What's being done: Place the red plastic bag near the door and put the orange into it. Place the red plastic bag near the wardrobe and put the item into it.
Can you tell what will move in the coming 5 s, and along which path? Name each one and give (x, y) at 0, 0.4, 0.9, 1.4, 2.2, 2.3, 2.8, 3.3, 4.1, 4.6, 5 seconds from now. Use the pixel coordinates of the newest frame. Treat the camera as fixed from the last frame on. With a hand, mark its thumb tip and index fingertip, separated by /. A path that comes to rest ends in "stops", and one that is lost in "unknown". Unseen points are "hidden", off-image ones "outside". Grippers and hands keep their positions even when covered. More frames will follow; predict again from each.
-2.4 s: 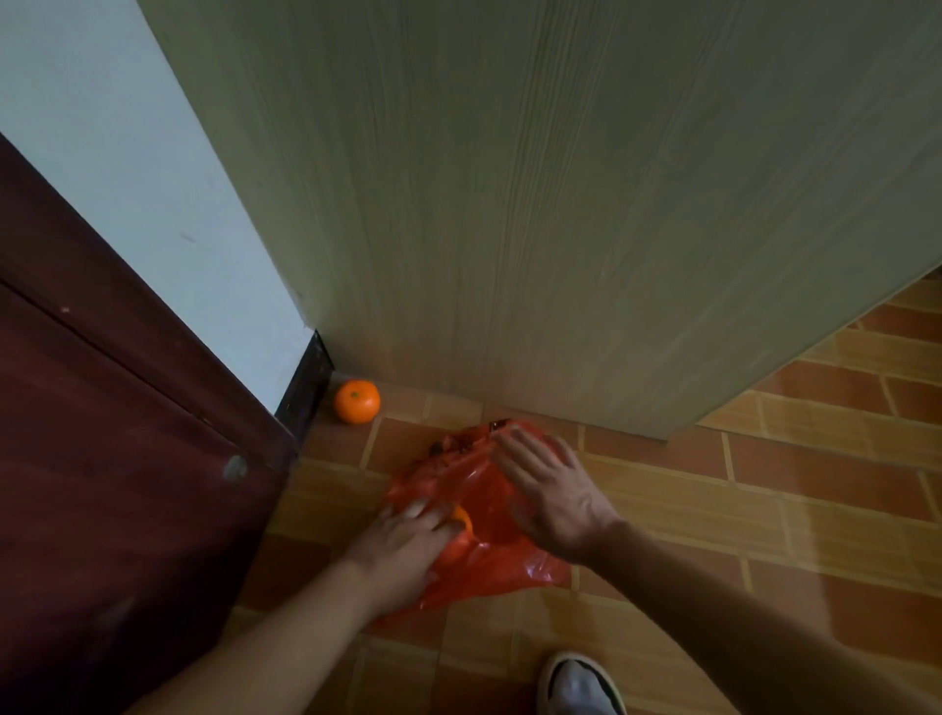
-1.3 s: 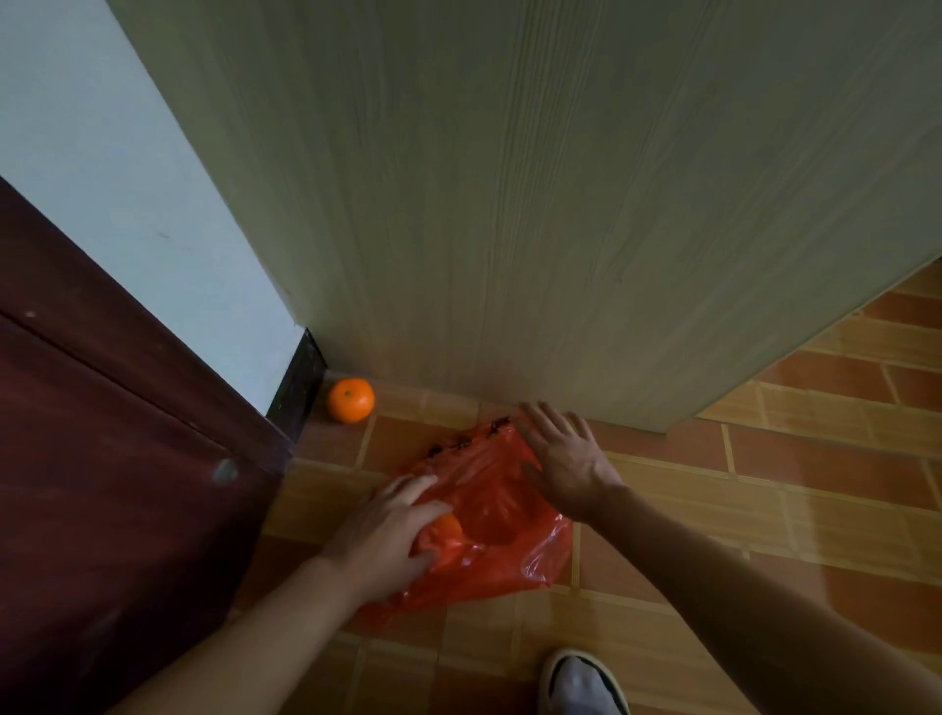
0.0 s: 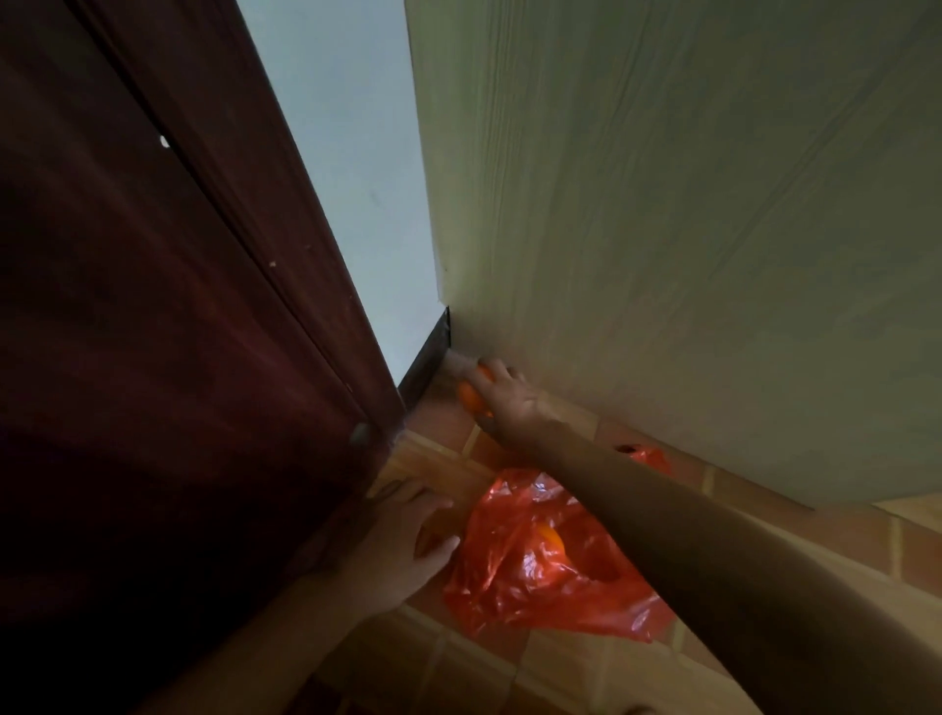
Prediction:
red plastic bag: (548, 560) (548, 560) (548, 560) (563, 545) (560, 548) (570, 571) outside hidden hidden hidden hidden
orange: (475, 392) (598, 477) (596, 547) (599, 549) (601, 547) (617, 548) hidden hidden hidden hidden hidden
left hand: (459, 534)/(458, 499) (532, 544)/(514, 495) (543, 584)/(537, 512) (490, 532)/(496, 520) (512, 510)/(507, 477) (505, 555)/(503, 521) unknown
right hand: (481, 414)/(465, 371) (596, 513)/(587, 448) (620, 561)/(608, 496) (666, 530)/(653, 503) (609, 518)/(605, 502) (640, 542)/(636, 527) unknown

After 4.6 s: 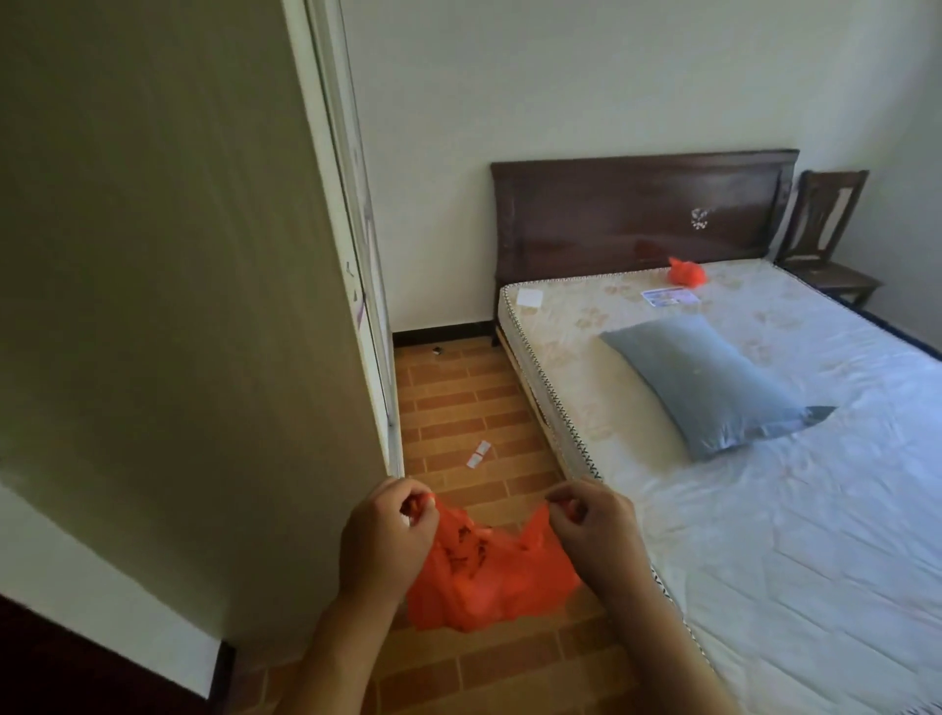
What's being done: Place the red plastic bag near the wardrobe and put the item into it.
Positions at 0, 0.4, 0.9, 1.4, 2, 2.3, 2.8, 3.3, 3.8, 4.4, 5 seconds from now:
red plastic bag: (489, 572) (544, 519) (537, 424) (547, 353) (545, 317) (521, 307) (512, 307) (488, 326) (469, 370) (472, 425) (475, 447)
orange: hidden hidden hidden hidden hidden hidden hidden (488, 336) (469, 376) (472, 429) (475, 439)
orange: hidden hidden hidden (527, 349) hidden hidden hidden (474, 328) (459, 371) (463, 427) hidden
left hand: (429, 503)/(432, 508) (486, 452)/(488, 453) (505, 372)/(505, 374) (515, 332)/(515, 331) (509, 302)/(510, 299) (487, 309)/(488, 304) (477, 293)/(477, 290) (465, 333)/(464, 328) (453, 381)/(452, 375) (454, 435)/(454, 431) (460, 448)/(458, 445)
right hand: (553, 515)/(544, 505) (604, 466)/(597, 457) (589, 386)/(580, 380) (595, 336)/(587, 330) (568, 297)/(563, 292) (543, 301)/(539, 296) (533, 283)/(527, 278) (515, 329)/(509, 318) (495, 375)/(492, 370) (487, 423)/(485, 422) (483, 441)/(485, 442)

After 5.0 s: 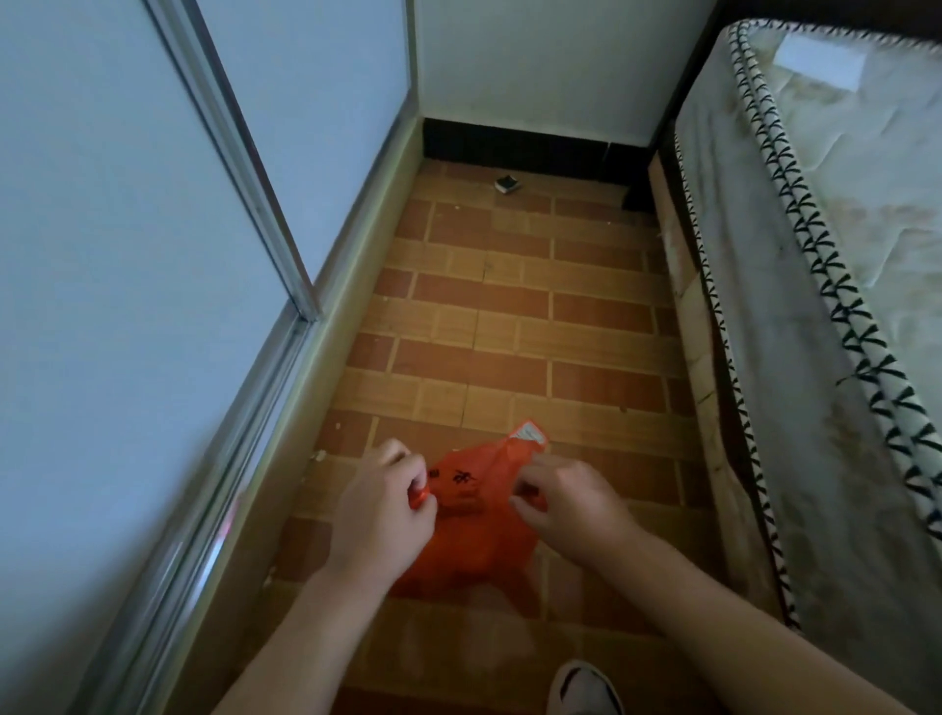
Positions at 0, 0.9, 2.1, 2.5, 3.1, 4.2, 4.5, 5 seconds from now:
red plastic bag: (471, 523) (453, 522) (472, 557) (468, 562) (471, 570) (460, 571) (463, 561) (465, 556)
orange: (479, 514) (488, 554) stops
left hand: (422, 497)/(410, 499) (438, 502)/(429, 471) (468, 611)/(454, 588) (450, 594)/(471, 517) (446, 596)/(472, 529) (442, 585)/(436, 500) (425, 580)/(411, 499) (461, 562)/(461, 512)
right hand: (511, 498)/(519, 498) (500, 482)/(497, 451) (530, 489)/(528, 476) (480, 619)/(497, 516) (485, 648)/(470, 581) (488, 571)/(479, 514) (501, 560)/(499, 484) (501, 585)/(489, 509)

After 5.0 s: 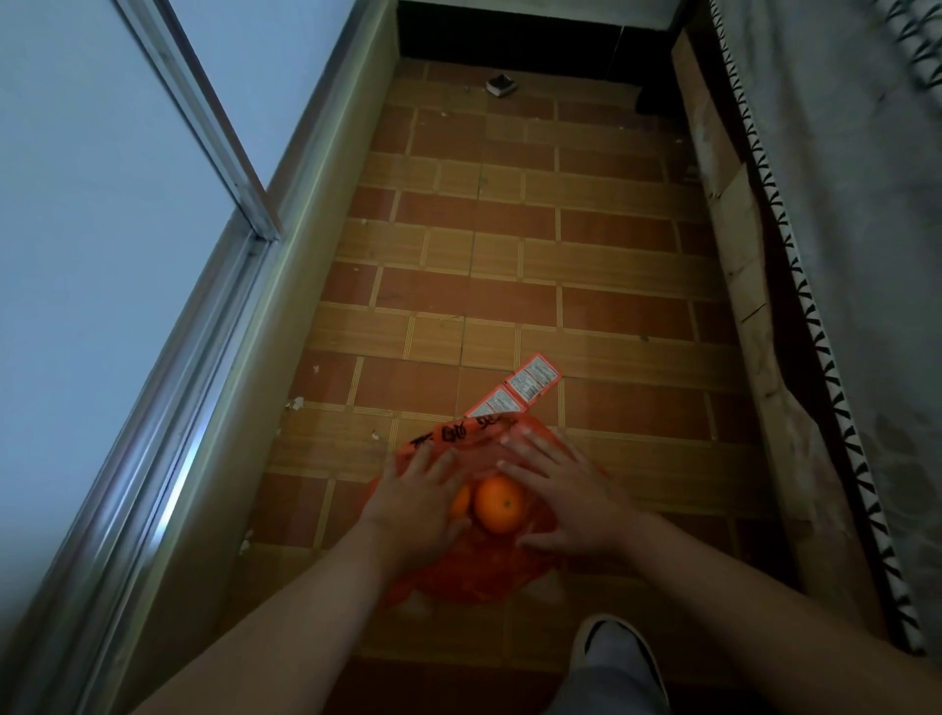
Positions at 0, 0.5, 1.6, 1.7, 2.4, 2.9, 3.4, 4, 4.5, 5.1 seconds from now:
red plastic bag: (474, 509) (488, 509) (488, 510) (488, 510) (488, 510) (501, 523) (499, 514) (487, 512) (488, 512) (508, 471)
orange: (500, 503) (500, 503) (500, 503) (500, 503) (500, 503) (500, 503) (500, 503) (500, 503) (500, 503) (537, 498)
orange: (458, 498) (458, 498) (458, 498) (458, 498) (458, 498) (458, 498) (458, 498) (458, 498) (458, 498) (464, 463)
red-edged white packet: (515, 392) (515, 392) (505, 393) (504, 398) (494, 385) (498, 475) (494, 500) (502, 524) (502, 524) (510, 484)
left hand: (470, 515)/(466, 459) (458, 493)/(425, 444) (425, 479)/(417, 441) (424, 470)/(411, 436) (420, 445)/(413, 412) (478, 440)/(472, 437) (433, 484)/(434, 455) (415, 525)/(379, 455) (379, 505)/(395, 463) (477, 361)/(482, 360)
right hand: (517, 539)/(499, 454) (554, 533)/(535, 446) (503, 403)/(533, 363) (496, 417)/(530, 367) (500, 381)/(500, 392) (488, 456)/(489, 468) (491, 512)/(491, 500) (538, 472)/(516, 459) (582, 471)/(565, 461) (587, 377)/(571, 346)

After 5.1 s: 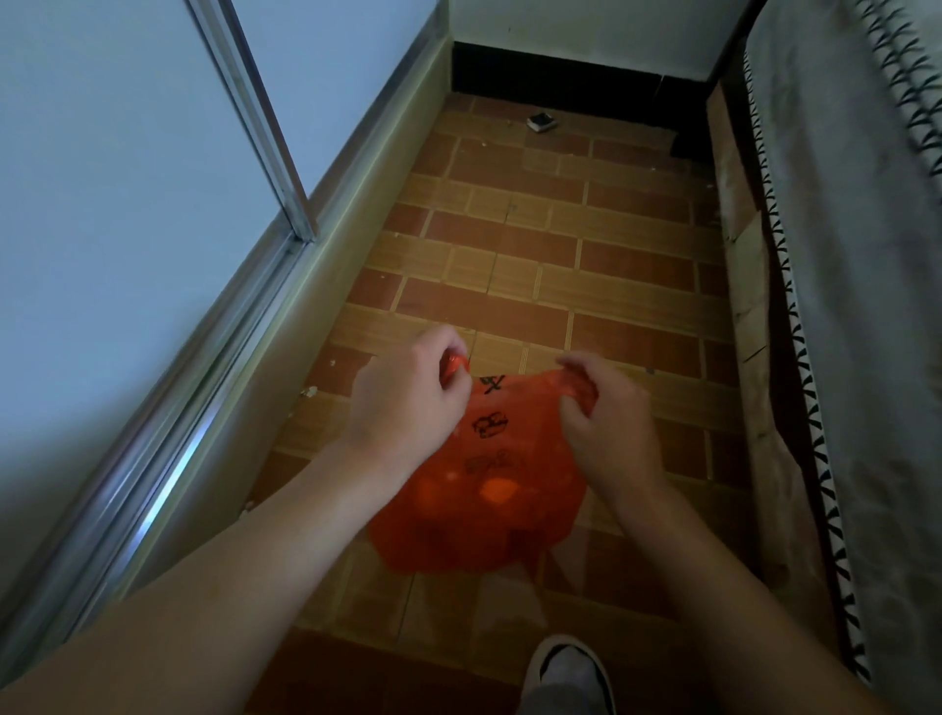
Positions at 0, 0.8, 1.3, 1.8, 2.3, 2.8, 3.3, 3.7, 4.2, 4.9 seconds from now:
red plastic bag: (486, 472) (522, 377) hidden hidden hidden hidden hidden hidden hidden outside
orange: (502, 494) (521, 407) hidden hidden hidden hidden hidden hidden hidden outside
orange: (446, 460) (454, 367) hidden hidden hidden hidden hidden hidden hidden outside
red-edged white packet: (484, 481) (494, 371) hidden hidden hidden hidden hidden hidden hidden outside
left hand: (463, 362)/(467, 361) (384, 273)/(388, 266) unknown
right hand: (568, 391)/(556, 361) (667, 328)/(661, 304) unknown

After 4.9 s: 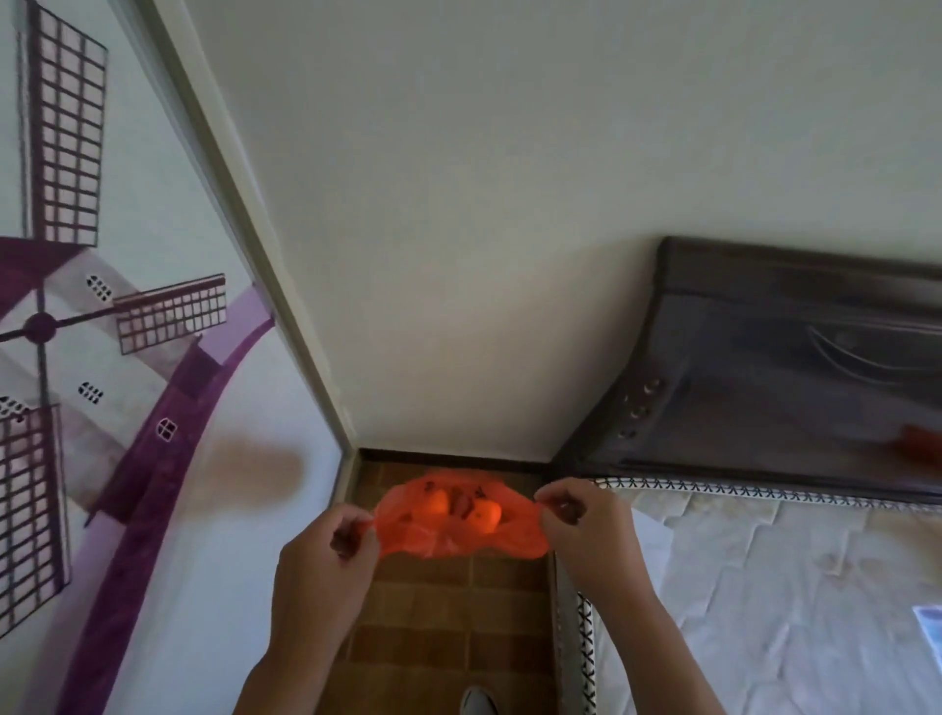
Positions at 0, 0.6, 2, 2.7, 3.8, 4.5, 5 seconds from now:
red plastic bag: (459, 516) (462, 576) (452, 573) (452, 577) stops
orange: (483, 515) hidden (461, 592) stops
orange: (431, 504) hidden hidden (433, 575) (433, 575) (433, 575) hidden
left hand: (380, 535)/(381, 529) (421, 547)/(421, 545) (446, 583)/(446, 556) (429, 586)/(424, 577) (425, 612)/(434, 586) (427, 631)/(423, 627) (447, 598)/(458, 568)
right hand: (542, 514)/(532, 502) (516, 558)/(507, 548) (458, 578)/(467, 548) (472, 600)/(477, 591) (451, 562)/(449, 559) (477, 556)/(471, 549) (461, 598)/(468, 561)

